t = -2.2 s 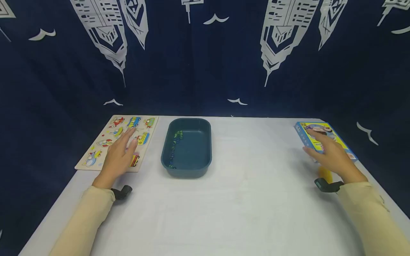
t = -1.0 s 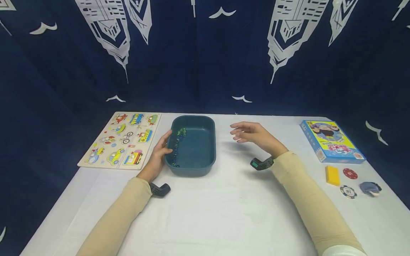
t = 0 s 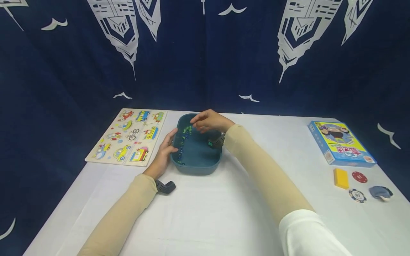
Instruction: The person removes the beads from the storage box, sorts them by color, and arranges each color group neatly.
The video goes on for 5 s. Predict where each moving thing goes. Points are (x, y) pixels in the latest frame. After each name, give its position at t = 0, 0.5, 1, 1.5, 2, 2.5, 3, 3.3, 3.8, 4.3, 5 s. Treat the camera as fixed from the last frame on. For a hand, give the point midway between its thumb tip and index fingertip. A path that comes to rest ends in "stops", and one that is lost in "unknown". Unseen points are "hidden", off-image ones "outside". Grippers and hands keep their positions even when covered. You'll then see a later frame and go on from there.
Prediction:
green glass bead: hidden hidden (191, 131) (191, 131) (196, 119) (229, 124) (234, 139) stops
left hand: (182, 139) (181, 139) (181, 139) (181, 139) (181, 141) (181, 143) (180, 148) stops
right hand: (198, 124) (195, 127) (197, 133) (196, 133) (200, 121) (233, 126) (241, 139) (241, 142) (241, 142) (233, 132) (200, 122)

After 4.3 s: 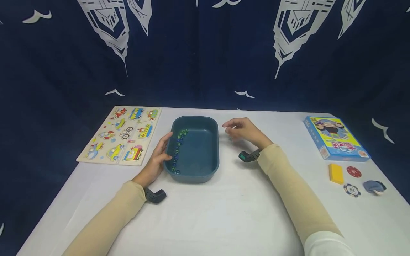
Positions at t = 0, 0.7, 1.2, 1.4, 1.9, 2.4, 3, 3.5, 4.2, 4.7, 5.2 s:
green glass bead: hidden (186, 131) (186, 131) (186, 131) (187, 131) (186, 130) (216, 122) (238, 131) (237, 138) stops
right hand: (229, 129) (196, 120) (190, 126) (191, 130) (194, 135) (193, 132) (220, 123) (242, 131) (242, 139) stops

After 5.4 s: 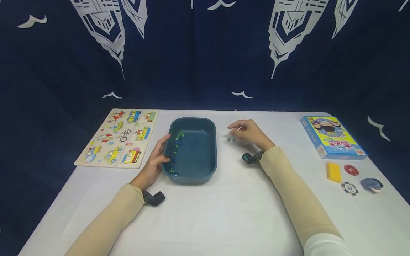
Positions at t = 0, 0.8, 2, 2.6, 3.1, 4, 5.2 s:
green glass bead: hidden (182, 133) (185, 129) (220, 128) (239, 135) (239, 139) hidden
right hand: (234, 131) (188, 130) (189, 130) (225, 129) (244, 136) (245, 139) (194, 126)

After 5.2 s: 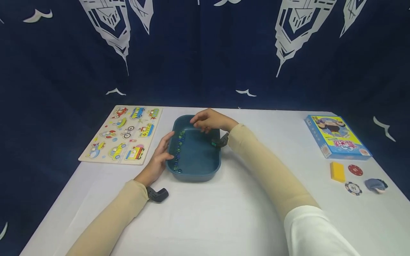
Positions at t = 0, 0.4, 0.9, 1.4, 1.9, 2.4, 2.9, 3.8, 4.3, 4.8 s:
green glass bead: (184, 131) (184, 131) (183, 132) (188, 130) (204, 121) (239, 127) (249, 135) stops
right hand: (198, 124) (191, 130) (190, 134) (193, 130) (210, 124) (243, 129) (253, 135) (255, 139) (251, 130) (215, 129)

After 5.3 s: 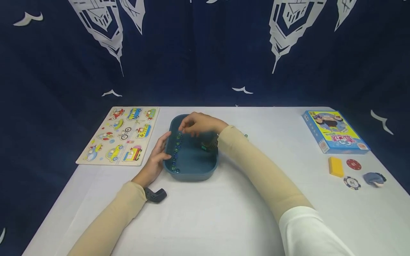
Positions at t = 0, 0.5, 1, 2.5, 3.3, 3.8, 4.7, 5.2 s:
blue glass bead: hidden (180, 137) (181, 137) (230, 142) (231, 146) stops
right hand: (186, 131) (187, 136) (187, 137) (237, 144) (235, 148) (233, 135) (187, 131) (185, 140)

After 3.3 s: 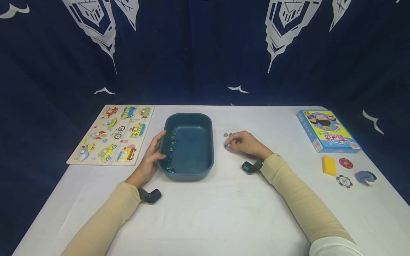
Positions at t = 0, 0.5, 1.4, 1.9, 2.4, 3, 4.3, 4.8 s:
blue glass bead: hidden hidden hidden (173, 141) (176, 140) (196, 137) (231, 146) (231, 146)
right hand: (231, 147) (229, 135) (182, 130) (181, 140) (183, 140) (201, 139) (236, 146) (236, 144)

